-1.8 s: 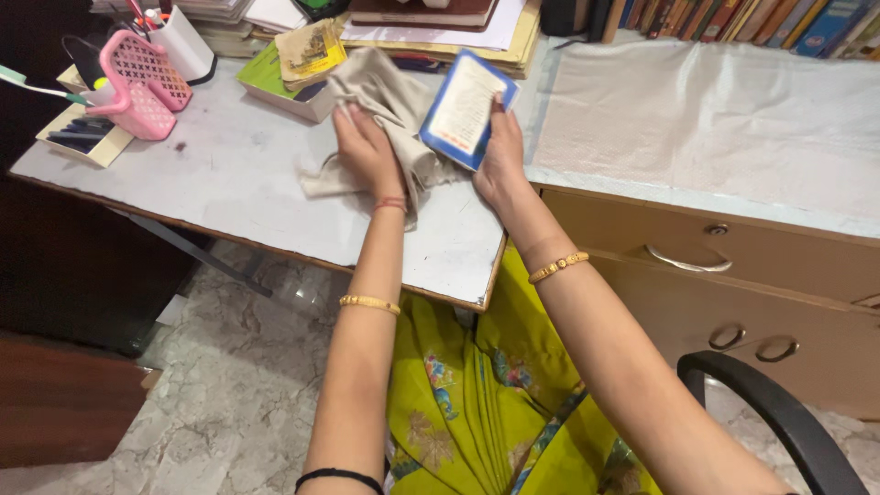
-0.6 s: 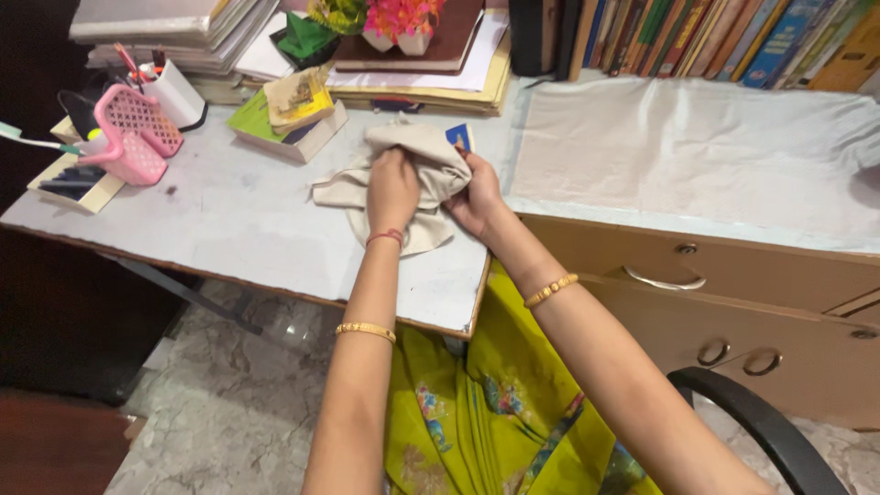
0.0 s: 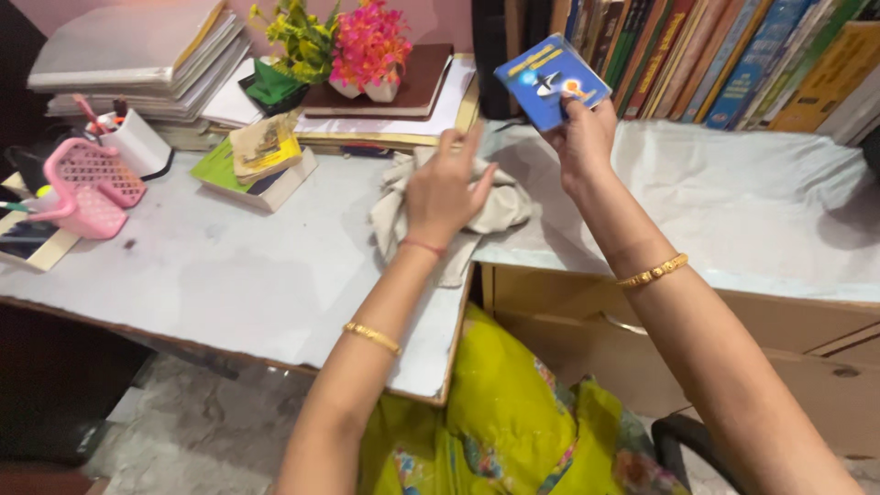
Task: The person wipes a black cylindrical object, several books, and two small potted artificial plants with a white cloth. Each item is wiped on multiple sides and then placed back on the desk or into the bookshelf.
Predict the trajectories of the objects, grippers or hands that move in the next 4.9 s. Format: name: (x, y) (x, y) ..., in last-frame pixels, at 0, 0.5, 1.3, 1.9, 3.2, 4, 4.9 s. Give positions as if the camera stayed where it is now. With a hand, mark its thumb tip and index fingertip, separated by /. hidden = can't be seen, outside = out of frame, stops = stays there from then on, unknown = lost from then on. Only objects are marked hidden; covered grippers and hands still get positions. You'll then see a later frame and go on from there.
white cloth: (451, 213) (473, 135) (531, 103) (534, 105) (521, 161) (359, 197) (355, 196)
small blue book: (553, 84) (573, 36) outside outside hidden hidden hidden
worn yellow book: (264, 147) (264, 147) (264, 147) (264, 147) (264, 147) (277, 155) (300, 135)
left hand: (490, 169)/(479, 128) (555, 76)/(570, 49) outside outside (559, 108)/(555, 92) (316, 184)/(288, 162) (319, 153)/(314, 131)
right hand: (569, 93)/(569, 77) (638, 42)/(601, 49) (593, 90)/(588, 94) (592, 88)/(585, 98) (550, 123)/(539, 117) (459, 181)/(451, 182) (444, 169)/(431, 181)

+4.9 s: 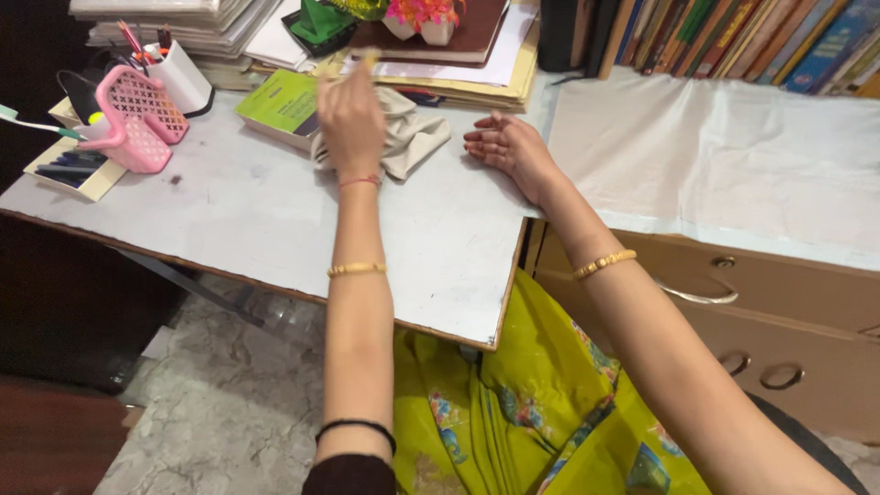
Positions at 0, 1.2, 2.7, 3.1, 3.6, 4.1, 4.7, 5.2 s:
white cloth: (401, 135) (522, 125) (540, 129) (463, 152) (509, 98) (504, 127) (519, 118) (452, 128)
worn yellow book: (348, 66) (532, 157) hidden (510, 120) (546, 126) (439, 149) (452, 134) (503, 126)
left hand: (369, 85)/(366, 60) (518, 115)/(495, 87) (535, 133)/(520, 92) (426, 109)/(434, 115) (498, 146)/(508, 118) (531, 132)/(527, 97) (534, 138)/(530, 95) (451, 111)/(440, 72)
right hand: (495, 112)/(478, 125) (540, 110)/(519, 99) (550, 108)/(515, 98) (549, 108)/(527, 94) (593, 103)/(536, 98) (528, 114)/(512, 104) (537, 106)/(511, 97) (535, 117)/(528, 94)

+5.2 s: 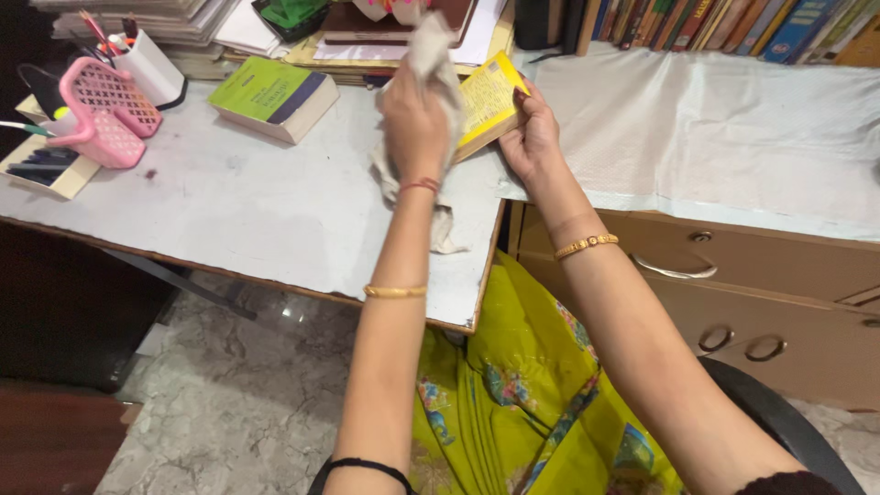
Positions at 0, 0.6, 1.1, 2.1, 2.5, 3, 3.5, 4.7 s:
white cloth: (430, 110) (415, 139) (376, 162) (445, 145) (489, 126) (436, 144) (386, 172) (398, 205)
worn yellow book: (484, 106) (473, 111) (473, 119) (527, 70) (538, 104) (502, 121) (502, 120) (538, 94)
left hand: (428, 92)/(414, 51) (408, 93)/(404, 82) (448, 95)/(424, 82) (488, 107)/(478, 82) (467, 77)/(456, 53) (423, 99)/(423, 75) (430, 138)/(447, 122) (494, 110)/(506, 114)
right hand: (517, 95)/(509, 71) (510, 101)/(499, 70) (501, 100)/(488, 74) (561, 74)/(523, 66) (578, 82)/(520, 67) (539, 109)/(506, 80) (542, 109)/(517, 76) (583, 51)/(562, 54)

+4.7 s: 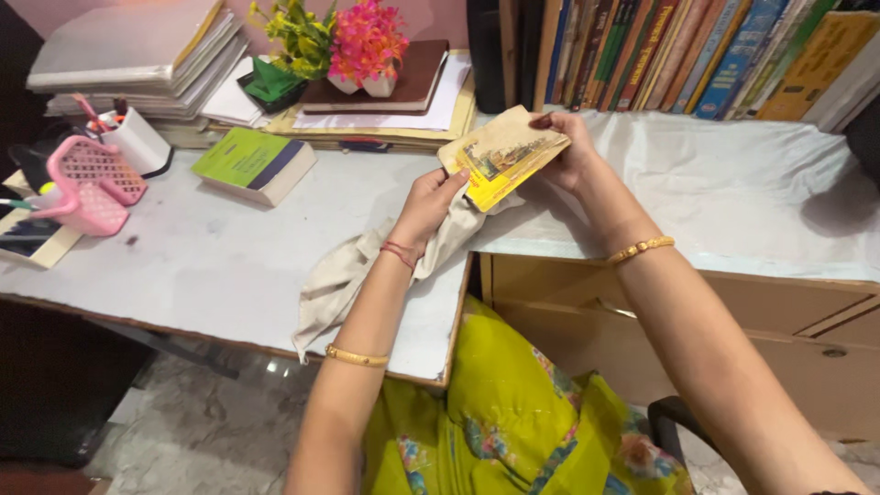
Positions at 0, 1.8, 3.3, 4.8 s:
white cloth: (378, 261) (500, 36) (305, 218) (359, 210)
thick green and blue book: hidden hidden (264, 179) (420, 211)
left hand: (463, 173)/(475, 176) outside (318, 197)/(291, 187) (419, 202)/(409, 185)
right hand: (540, 119)/(523, 122) (569, 118)/(548, 122) (492, 173)/(491, 175) (448, 178)/(430, 176)

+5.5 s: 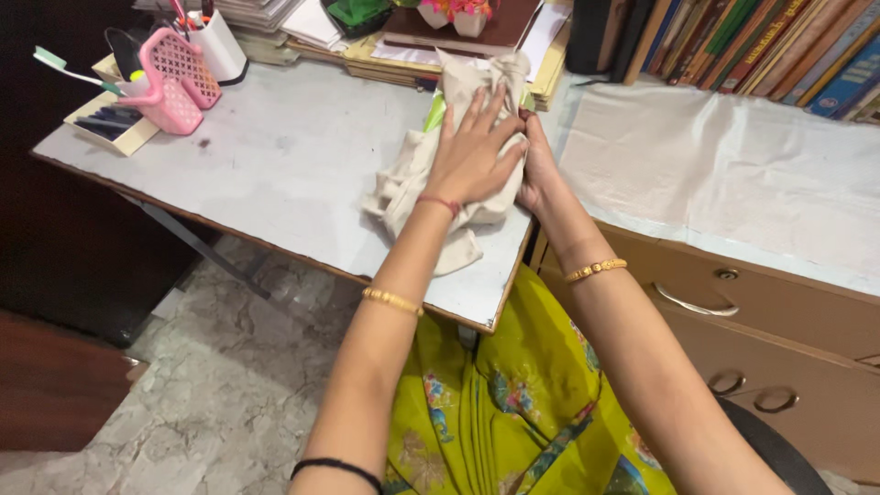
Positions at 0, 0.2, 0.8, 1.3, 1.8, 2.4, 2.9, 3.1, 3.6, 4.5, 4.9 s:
white cloth: (437, 179) (436, 170) (436, 194) (436, 191) (397, 209) (393, 194) (419, 177) (430, 205) (409, 178) (348, 222) (423, 164)
thick green and blue book: (474, 144) (487, 142) (470, 146) (482, 143) (465, 151) (469, 157) (478, 163) (461, 147) (470, 169) (457, 165) (463, 182)
left hand: (520, 149)/(520, 125) (509, 107)/(485, 75) (509, 162)/(501, 120) (500, 143)/(486, 106) (467, 229)/(489, 179) (381, 125)/(389, 109) (494, 118)/(472, 88) (511, 179)/(503, 133) (461, 90)/(462, 98) (419, 140)/(413, 143) (422, 65)/(428, 43)
right hand: (528, 106)/(492, 107) (530, 103)/(493, 104) (522, 107)/(495, 104) (509, 114)/(500, 118) (507, 124)/(493, 127) (513, 125)/(500, 123) (531, 114)/(496, 113) (523, 103)/(489, 106) (481, 122)/(486, 127) (493, 129)/(494, 121) (498, 135)/(494, 123)

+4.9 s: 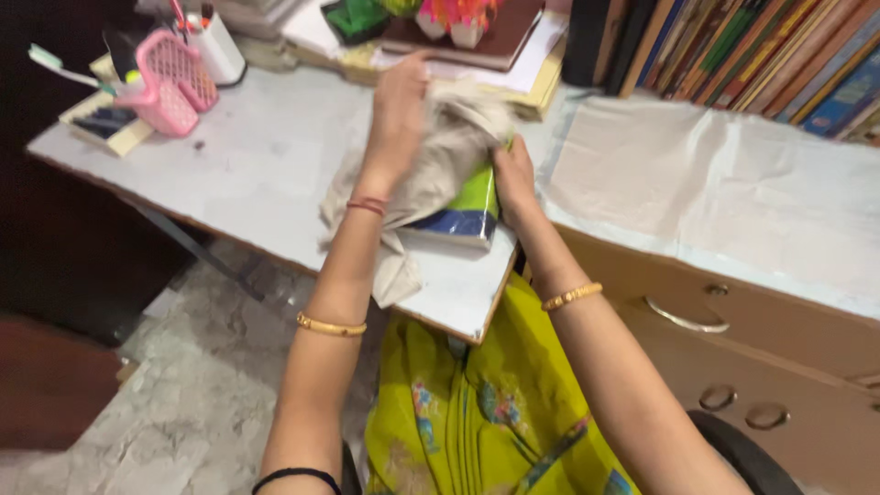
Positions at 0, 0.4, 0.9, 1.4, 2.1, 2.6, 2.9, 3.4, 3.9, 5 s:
white cloth: (419, 172) (415, 165) (393, 164) (392, 166) (387, 207) (399, 169) (417, 135) (376, 165) (367, 192) (408, 227)
thick green and blue book: (461, 190) (456, 177) (461, 166) (471, 161) (458, 179) (451, 163) (446, 193) (460, 166) (441, 166) (431, 150)
left hand: (419, 76)/(426, 55) (484, 180)/(473, 127) (420, 152)/(435, 149) (441, 162)/(441, 163) (447, 193)/(443, 173) (425, 232)/(457, 187) (430, 156)/(336, 79) (465, 132)/(447, 103) (442, 197)/(435, 159) (504, 158)/(485, 119)
right hand: (495, 144)/(492, 132) (499, 131)/(487, 126) (508, 130)/(494, 131) (495, 138)/(481, 141) (490, 132)/(484, 129) (494, 141)/(480, 127) (488, 155)/(481, 140) (490, 146)/(495, 125) (489, 156)/(496, 122) (533, 127)/(491, 124)

